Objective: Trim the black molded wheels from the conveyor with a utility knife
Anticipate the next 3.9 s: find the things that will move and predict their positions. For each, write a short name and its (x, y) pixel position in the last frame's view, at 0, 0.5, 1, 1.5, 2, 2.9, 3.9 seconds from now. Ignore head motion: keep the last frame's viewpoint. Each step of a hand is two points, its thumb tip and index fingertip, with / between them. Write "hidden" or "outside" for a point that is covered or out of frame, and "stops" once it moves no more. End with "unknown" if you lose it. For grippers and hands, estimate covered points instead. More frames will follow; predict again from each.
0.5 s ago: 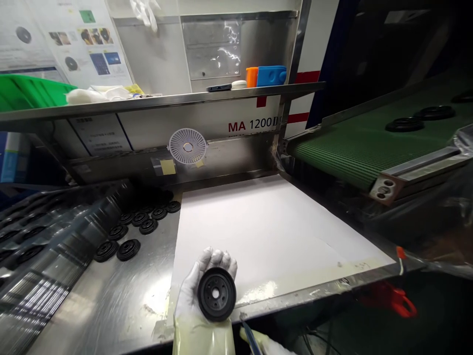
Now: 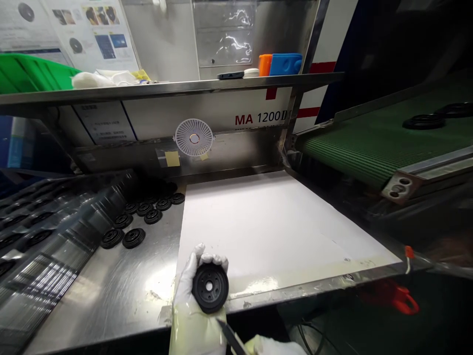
black molded wheel: (210, 287) (218, 295) (215, 301) (216, 318) (211, 315) (220, 314) (215, 317)
utility knife: hidden (318, 307) (323, 312) (284, 332) (317, 292) (273, 334) hidden
left hand: (200, 249)/(202, 248) (203, 282)/(208, 250) (202, 282)/(217, 267) (218, 290)/(217, 273) (207, 288)/(216, 274) (213, 296)/(226, 267) (204, 286)/(229, 274)

